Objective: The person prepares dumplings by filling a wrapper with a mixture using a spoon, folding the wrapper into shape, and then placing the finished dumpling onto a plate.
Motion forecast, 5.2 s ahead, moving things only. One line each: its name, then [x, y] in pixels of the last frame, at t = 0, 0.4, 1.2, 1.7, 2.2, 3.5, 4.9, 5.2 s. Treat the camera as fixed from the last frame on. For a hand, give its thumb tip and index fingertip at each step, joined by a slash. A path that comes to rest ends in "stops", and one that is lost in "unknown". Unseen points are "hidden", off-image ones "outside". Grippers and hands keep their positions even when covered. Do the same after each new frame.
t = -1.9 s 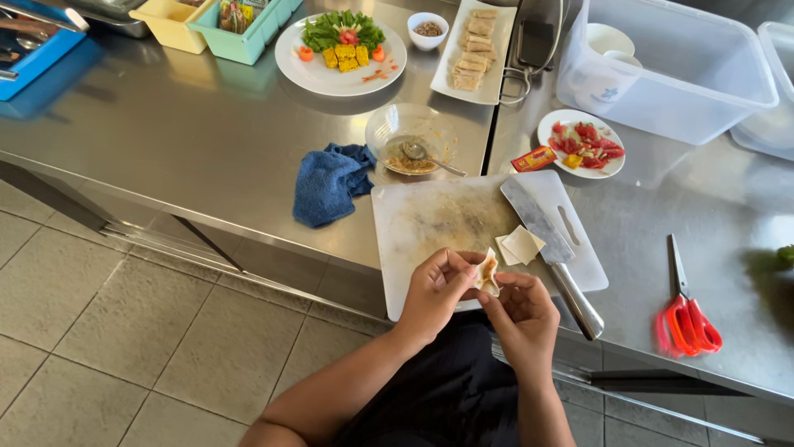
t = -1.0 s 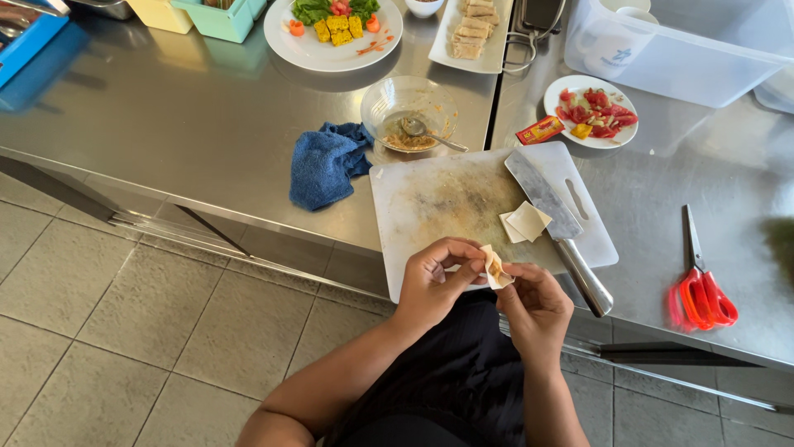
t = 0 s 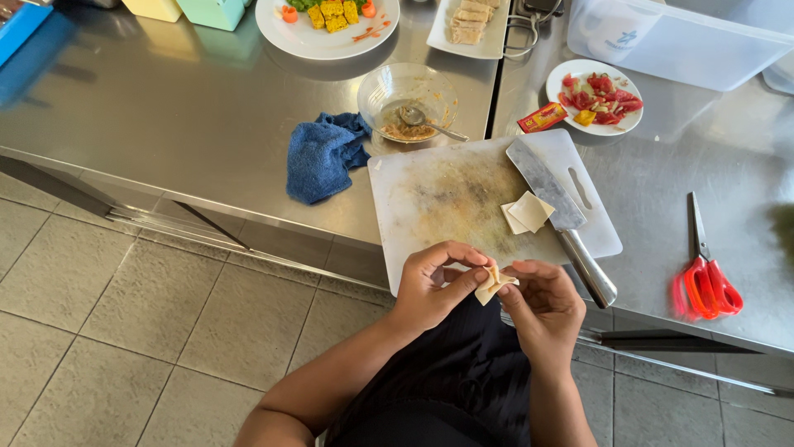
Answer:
filled dumpling wrapper: [493, 282] [495, 282] [451, 246] [409, 220] [396, 206] [396, 195] [409, 195] [413, 194]
metal spoon: [431, 124] [431, 124] [431, 124] [436, 112] [422, 113] [447, 173] [422, 220] [426, 218]
left hand: [483, 275]/[483, 264] [483, 277]/[484, 269] [437, 245]/[436, 241] [394, 221]/[395, 218] [381, 209]/[381, 206] [380, 203]/[379, 200] [395, 208]/[395, 204] [397, 208]/[395, 205]
right hand: [505, 285]/[517, 267] [508, 281]/[515, 271] [492, 211]/[502, 193] [453, 116]/[452, 113] [447, 110]/[442, 122] [507, 178]/[490, 179] [451, 260]/[439, 250] [462, 259]/[453, 250]

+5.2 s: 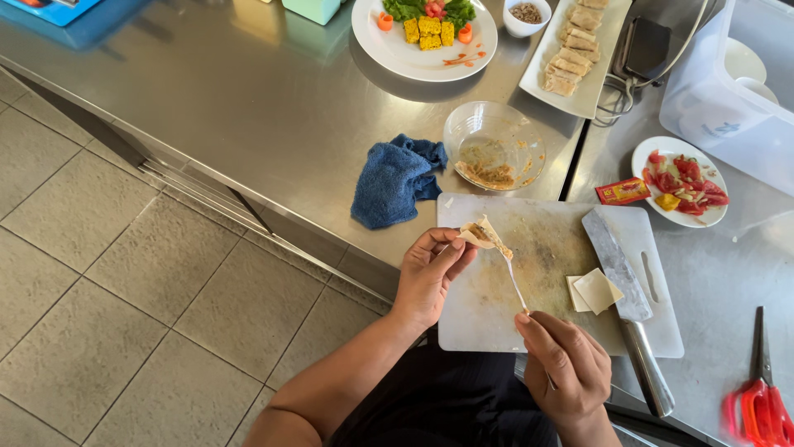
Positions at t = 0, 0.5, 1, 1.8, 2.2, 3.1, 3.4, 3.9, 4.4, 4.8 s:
filled dumpling wrapper: [478, 233] [482, 234] [481, 235] [491, 246] [489, 247] [492, 251] [494, 253] [492, 258] [525, 291] [525, 305]
metal spoon: [512, 279] [519, 279] [515, 281] [540, 296] [537, 303] [543, 300] [590, 266] [532, 183] stops
left hand: [458, 244]/[456, 240] [461, 244]/[462, 240] [460, 244]/[459, 240] [469, 253]/[469, 248] [469, 264]/[468, 256] [472, 265]/[471, 259] [472, 268]/[470, 261] [470, 272]/[468, 266] [498, 301]/[497, 296] [499, 307]/[497, 300]
right hand: [527, 320]/[525, 313] [545, 319]/[540, 310] [531, 322]/[528, 315] [577, 345]/[571, 345] [581, 355]/[575, 349] [602, 370]/[595, 347] [660, 306]/[641, 293] [548, 185]/[545, 183] [567, 292]/[530, 280] [525, 335]/[526, 303]

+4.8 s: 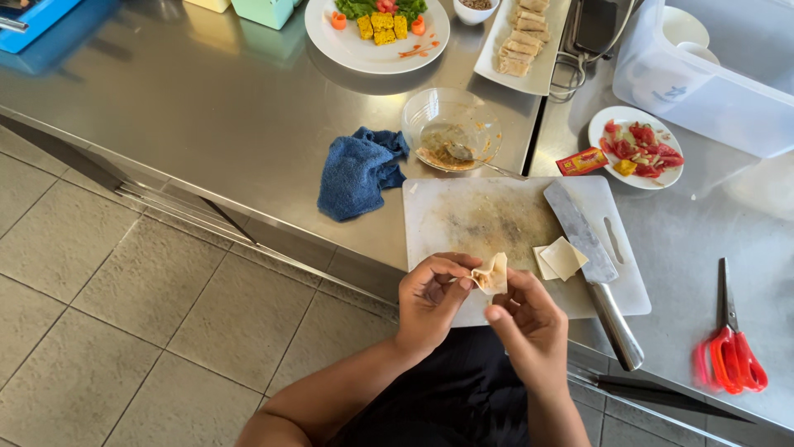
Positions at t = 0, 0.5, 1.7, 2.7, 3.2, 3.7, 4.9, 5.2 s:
filled dumpling wrapper: [491, 276] [495, 279] [509, 294] [508, 293] [509, 302] stops
left hand: [467, 281]/[464, 275] [481, 294]/[477, 287] [496, 309]/[489, 305] [486, 294]/[473, 277] [490, 302]/[486, 294] [491, 312]/[486, 300] [500, 319]/[493, 314] [501, 318]/[494, 314]
right hand: [494, 305]/[493, 274] [497, 296]/[508, 268] [512, 306]/[520, 302] [509, 312]/[526, 285] [510, 318]/[522, 285] [506, 326]/[523, 291] [517, 318]/[532, 306] [515, 317]/[528, 310]

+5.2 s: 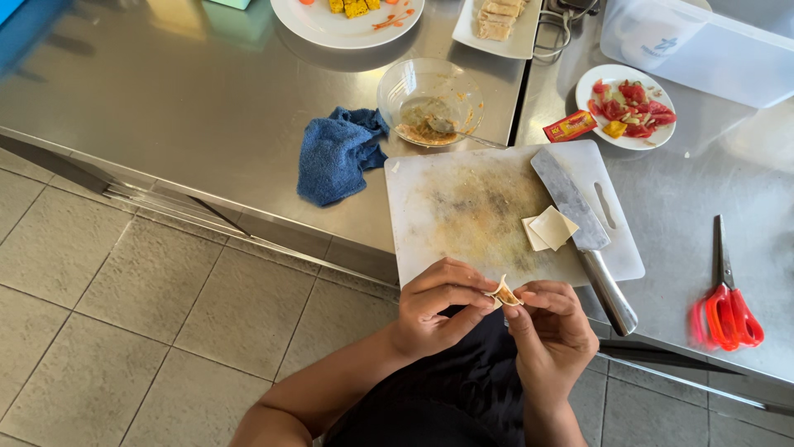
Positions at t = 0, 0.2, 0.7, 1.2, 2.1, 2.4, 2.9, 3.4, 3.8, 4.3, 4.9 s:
filled dumpling wrapper: [502, 294] [502, 294] [503, 292] [500, 290] [500, 286] [499, 284] [502, 290] [508, 291] [509, 290] [498, 295] [521, 301]
left hand: [495, 306]/[487, 302] [494, 302]/[487, 301] [492, 301]/[485, 295] [485, 298]/[478, 287] [486, 290]/[481, 286] [486, 289]/[477, 285] [493, 298]/[482, 289] [499, 305]/[486, 294] [493, 299]/[482, 286] [494, 305]/[484, 297] [487, 291]/[487, 277]
right hand: [510, 302]/[523, 295] [509, 303]/[520, 296] [505, 302]/[513, 291] [507, 301]/[512, 290] [502, 299]/[515, 280] [507, 297]/[515, 287] [518, 297]/[521, 293] [515, 295]/[521, 281] [520, 290]/[520, 273] [519, 296]/[516, 287] [524, 313]/[519, 298]

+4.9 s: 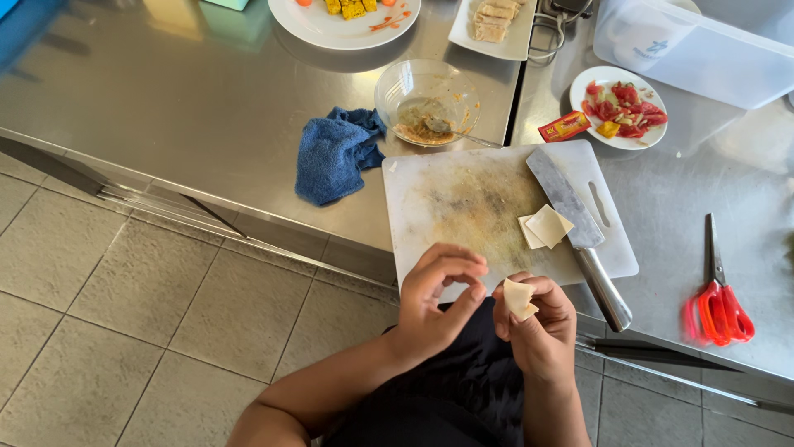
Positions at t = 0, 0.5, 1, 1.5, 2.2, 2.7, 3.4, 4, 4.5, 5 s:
filled dumpling wrapper: [519, 299] [502, 302] [502, 306] [503, 306] [505, 287] [502, 288] [495, 302] [644, 320] outside outside
left hand: [484, 289]/[485, 275] [488, 295]/[484, 289] [489, 304]/[483, 294] [492, 304]/[488, 299] [495, 286]/[495, 278] [492, 287]/[493, 280] [487, 305]/[491, 295] [622, 319]/[628, 310] outside outside
right hand: [521, 310]/[517, 296] [504, 308]/[500, 296] [509, 309]/[523, 295] [509, 310]/[515, 305] [509, 288]/[507, 287] [509, 291]/[507, 286] [507, 307]/[505, 304] [664, 324]/[663, 323] outside outside

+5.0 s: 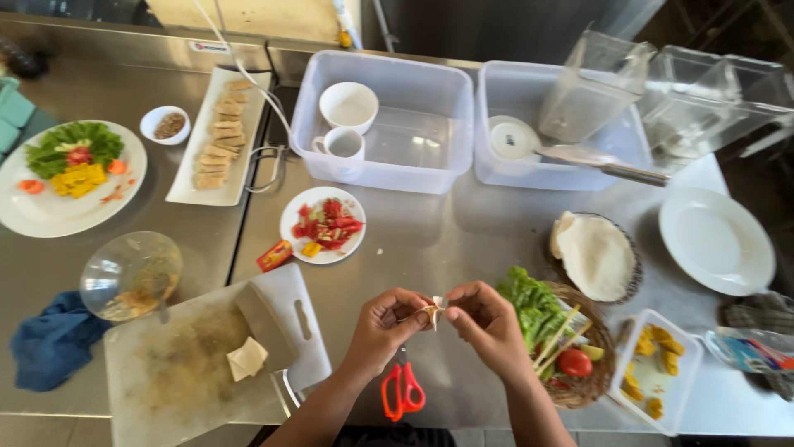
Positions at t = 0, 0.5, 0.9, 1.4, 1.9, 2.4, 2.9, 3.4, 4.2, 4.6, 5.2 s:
filled dumpling wrapper: [433, 310] [357, 261] [307, 261] [310, 256] [233, 346] [174, 414] [98, 348] outside outside outside outside
empty white bowl: [349, 107] [349, 107] [359, 112] [395, 58] [285, 209] [235, 282] [131, 317] outside outside outside outside
left hand: [424, 313]/[423, 308] [350, 267]/[347, 261] [303, 265]/[297, 262] [305, 260]/[300, 258] [229, 356]/[221, 348] [168, 427]/[159, 409] [90, 356]/[93, 342] outside outside outside outside
right hand: [449, 313]/[449, 304] [411, 143]/[409, 140] [372, 122]/[374, 126] [423, 73]/[426, 50] [316, 186]/[302, 173] [268, 247]/[254, 235] [204, 270]/[198, 258] [99, 285]/[102, 271] [36, 281]/[42, 276] outside/[15, 263] outside

